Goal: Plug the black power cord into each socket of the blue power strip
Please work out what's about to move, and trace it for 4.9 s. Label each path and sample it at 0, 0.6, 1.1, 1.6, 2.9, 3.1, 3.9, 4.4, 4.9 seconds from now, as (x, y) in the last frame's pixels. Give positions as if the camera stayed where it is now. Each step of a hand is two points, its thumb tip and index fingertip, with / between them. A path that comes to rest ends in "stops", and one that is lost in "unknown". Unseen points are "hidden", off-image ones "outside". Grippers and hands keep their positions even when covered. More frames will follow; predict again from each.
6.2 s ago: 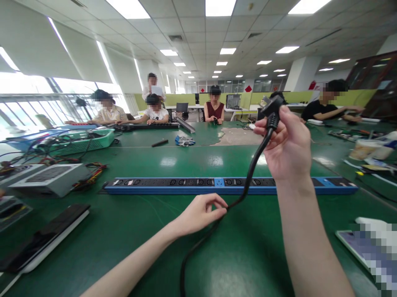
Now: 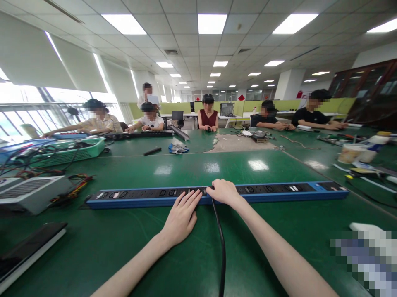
black power cord: (222, 238) (221, 237) (258, 230) (262, 231) (260, 230) (260, 228) (258, 236) (258, 239) (259, 240)
right hand: (209, 187)/(215, 191) (210, 184)/(215, 190) (244, 177)/(252, 185) (241, 182)/(248, 187) (241, 181)/(249, 189) (242, 178)/(248, 189) (247, 180)/(252, 190) (241, 182)/(248, 192) (239, 184)/(247, 190)

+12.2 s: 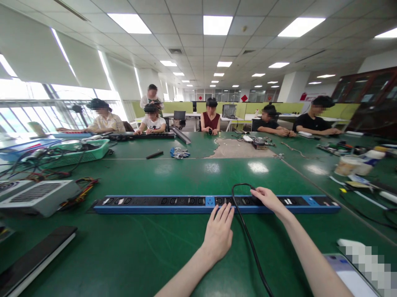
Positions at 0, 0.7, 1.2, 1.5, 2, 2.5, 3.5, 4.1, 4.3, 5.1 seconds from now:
black power cord: (244, 225) (244, 224) (243, 222) (244, 223) (244, 225) (244, 225) (244, 225) (276, 230) (284, 237) (316, 241)
right hand: (252, 191)/(258, 198) (252, 190)/(258, 197) (253, 190)/(255, 196) (253, 190)/(258, 195) (252, 193)/(259, 199) (252, 192)/(258, 197) (253, 190)/(261, 196) (292, 193)/(292, 190) (288, 192)/(284, 194) (279, 198)/(276, 196)

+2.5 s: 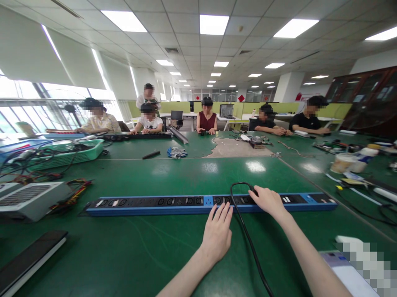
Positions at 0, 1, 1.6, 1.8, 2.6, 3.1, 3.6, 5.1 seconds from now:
black power cord: (243, 224) (243, 224) (275, 228) (283, 235) (315, 239) (314, 237) (316, 235) (309, 231)
right hand: (250, 191)/(257, 195) (251, 188)/(259, 194) (291, 190)/(290, 188) (287, 190)/(283, 191) (278, 196)/(275, 194) (278, 197)/(274, 193) (280, 198)/(274, 194) (277, 198)/(277, 196)

